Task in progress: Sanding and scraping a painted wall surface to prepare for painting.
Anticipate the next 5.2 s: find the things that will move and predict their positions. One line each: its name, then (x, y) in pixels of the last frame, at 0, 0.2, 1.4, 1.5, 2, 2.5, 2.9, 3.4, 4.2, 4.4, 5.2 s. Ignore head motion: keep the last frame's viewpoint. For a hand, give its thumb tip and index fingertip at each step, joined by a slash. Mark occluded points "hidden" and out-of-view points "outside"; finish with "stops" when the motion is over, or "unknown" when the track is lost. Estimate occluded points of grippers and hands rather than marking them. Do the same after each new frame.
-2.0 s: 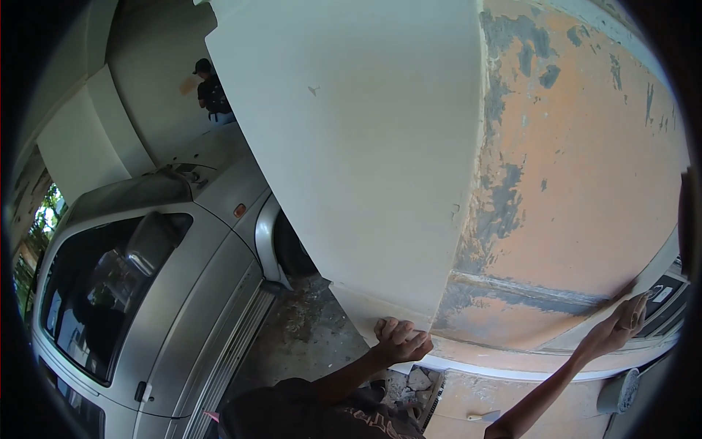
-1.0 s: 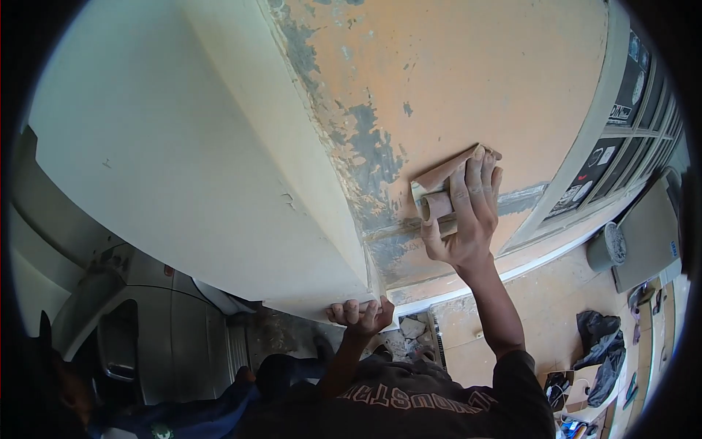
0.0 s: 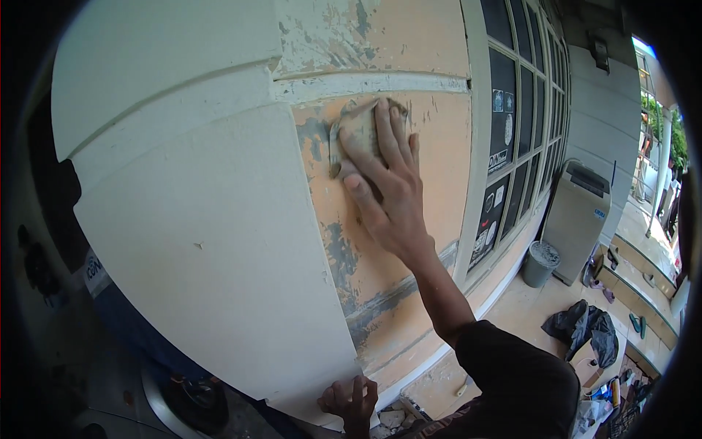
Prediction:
folded sheet of sandpaper: (362, 132) (405, 213) (374, 127) (361, 114) (378, 125) (354, 114) (384, 108) (379, 107) (419, 169) (347, 204) (461, 223)
left hand: (362, 381)/(355, 378) (362, 382)/(354, 379) (376, 381)/(370, 377) (378, 379)/(373, 375) (372, 384)/(369, 381) (370, 386)/(370, 380) (372, 390)/(371, 384) (372, 386)/(373, 381) (370, 387)/(369, 384) (388, 389)/(386, 380) (395, 324)/(356, 316)
right hand: (356, 181)/(351, 145) (397, 234)/(400, 205) (362, 183)/(371, 166) (360, 172)/(362, 133) (369, 187)/(376, 135) (349, 173)/(342, 124) (372, 159)/(364, 110) (370, 146)/(379, 99) (402, 216)/(400, 188) (349, 264)/(341, 235) (441, 249)/(453, 227)

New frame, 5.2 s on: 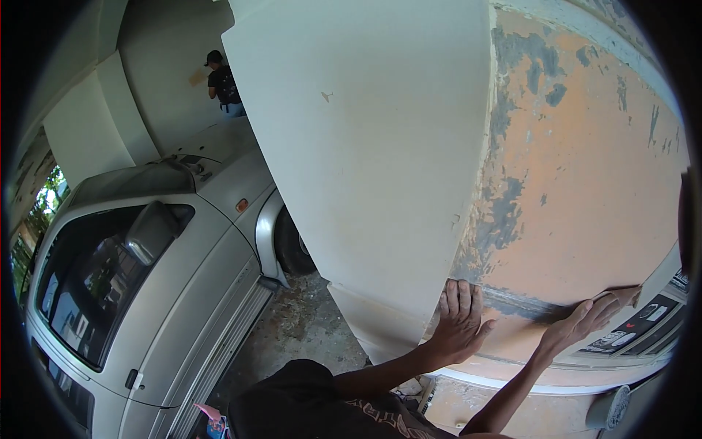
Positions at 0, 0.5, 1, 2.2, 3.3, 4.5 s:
folded sheet of sandpaper: (616, 300) (604, 315) (590, 293) (440, 438) hidden hidden
metal scraper with cream handle: (461, 424) (461, 424) (461, 424) (461, 424) (439, 402) (453, 351)
left hand: (492, 326)/(474, 287) (494, 327)/(488, 291) (492, 332)/(488, 294) (489, 317)/(466, 270) (481, 350)/(477, 318) (448, 343)/(448, 353)
right hand: (584, 305)/(609, 297) (575, 316)/(600, 312) (550, 305)/(582, 287) (447, 438)/(452, 437) (422, 423)/(430, 415) (452, 372)/(439, 383)

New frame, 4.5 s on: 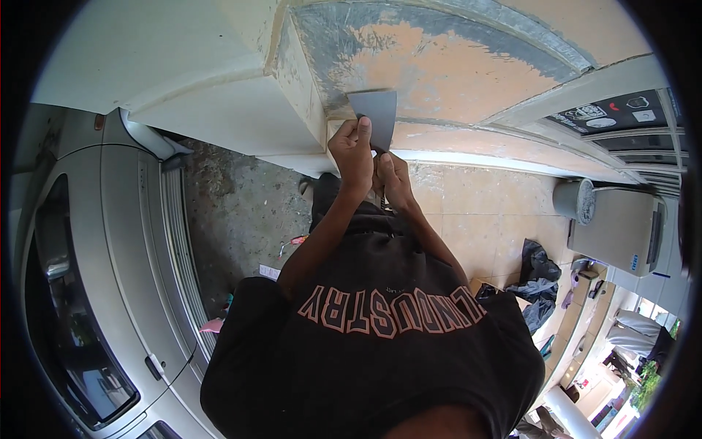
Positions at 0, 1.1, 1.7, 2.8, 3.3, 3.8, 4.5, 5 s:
metal scraper with cream handle: (376, 126) (413, 133) (395, 94) outside outside outside outside outside
left hand: (364, 118)/(371, 131) (371, 138)/(389, 136) (384, 130)/(400, 136) (332, 111)/(371, 80) (345, 64)/(386, 66) (330, 67)/(389, 68) (343, 66)/(408, 80) (366, 54)/(432, 78)
right hand: (387, 154)/(377, 173) (412, 168)/(397, 165) (408, 152)/(424, 122) (341, 23)/outside outside outside outside (474, 127)/(510, 64)

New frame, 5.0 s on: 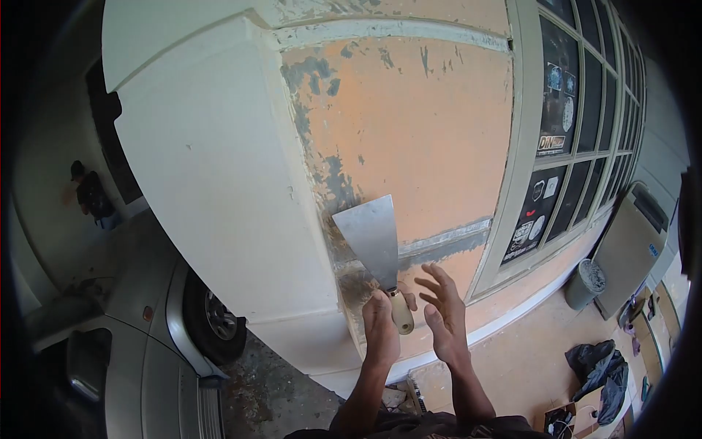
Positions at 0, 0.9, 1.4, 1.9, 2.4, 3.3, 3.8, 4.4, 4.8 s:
metal scraper with cream handle: (378, 255) (480, 303) (389, 401) (417, 358) outside (432, 3) outside outside outside
left hand: (374, 290)/(405, 290) (498, 312)/(467, 263) (388, 396)/(385, 385) (423, 352)/(397, 324) outside (455, 15)/outside (447, 10)/outside (449, 7)/outside (440, 5)/outside
right hand: (422, 300)/(430, 265) (482, 321)/(476, 308) (404, 434)/(404, 438) (427, 407)/(419, 397) (485, 23)/(481, 41) (472, 55)/(465, 63) (447, 62)/(437, 69) (449, 47)/(441, 55) (443, 49)/(434, 53)

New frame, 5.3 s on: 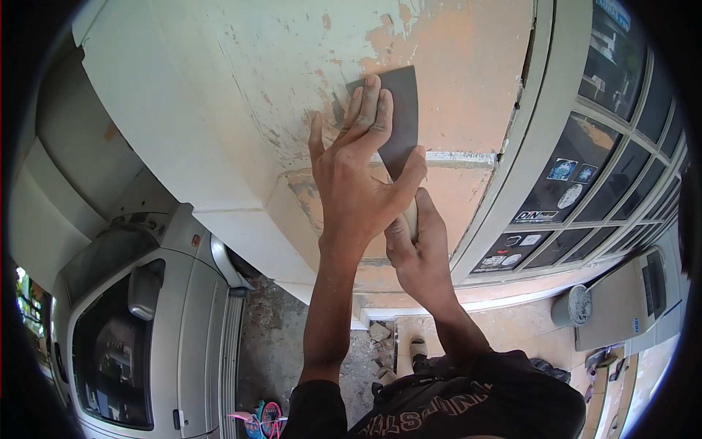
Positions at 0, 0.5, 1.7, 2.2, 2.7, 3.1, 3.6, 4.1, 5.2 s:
metal scraper with cream handle: (400, 126) (399, 132) (397, 124) (403, 130) (372, 131) (370, 160) (374, 165) (369, 160) (398, 190)
left hand: (409, 154)/(387, 96) (407, 151)/(382, 99) (414, 146)/(386, 92) (415, 151)/(388, 97) (400, 141)/(374, 98) unknown
right hand: (387, 216)/(391, 205) (387, 214)/(391, 204) (392, 206)/(395, 201) (394, 212)/(397, 203) (372, 206)/(376, 191) (355, 213)/(361, 202) (360, 217)/(365, 203) (356, 217)/(363, 198) (411, 267)/(417, 233)

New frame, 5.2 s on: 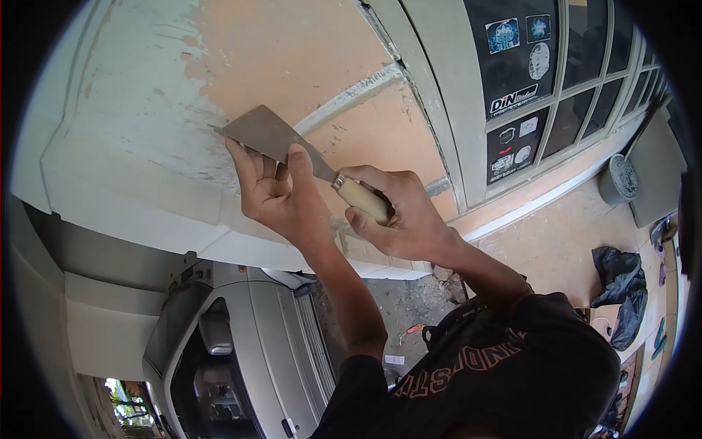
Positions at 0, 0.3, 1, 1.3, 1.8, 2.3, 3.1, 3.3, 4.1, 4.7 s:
metal scraper with cream handle: (296, 156) (270, 165) (250, 146) (254, 144) (257, 187) (285, 176) (350, 153) (349, 135) (292, 101) (287, 110)
left hand: (296, 145)/(234, 134) (270, 149)/(225, 139) (253, 139)/(220, 137) (256, 138)/(223, 137) (242, 167)/(222, 163) unknown
right hand: (352, 214)/(344, 180) (451, 236)/(446, 199) (534, 289)/(528, 296) (527, 276)/(524, 283) (529, 250)/(526, 264) (538, 210)/(531, 213) (427, 248)/(406, 197) (402, 224)/(391, 197) (354, 176)/(337, 140) (331, 168)/(318, 140)

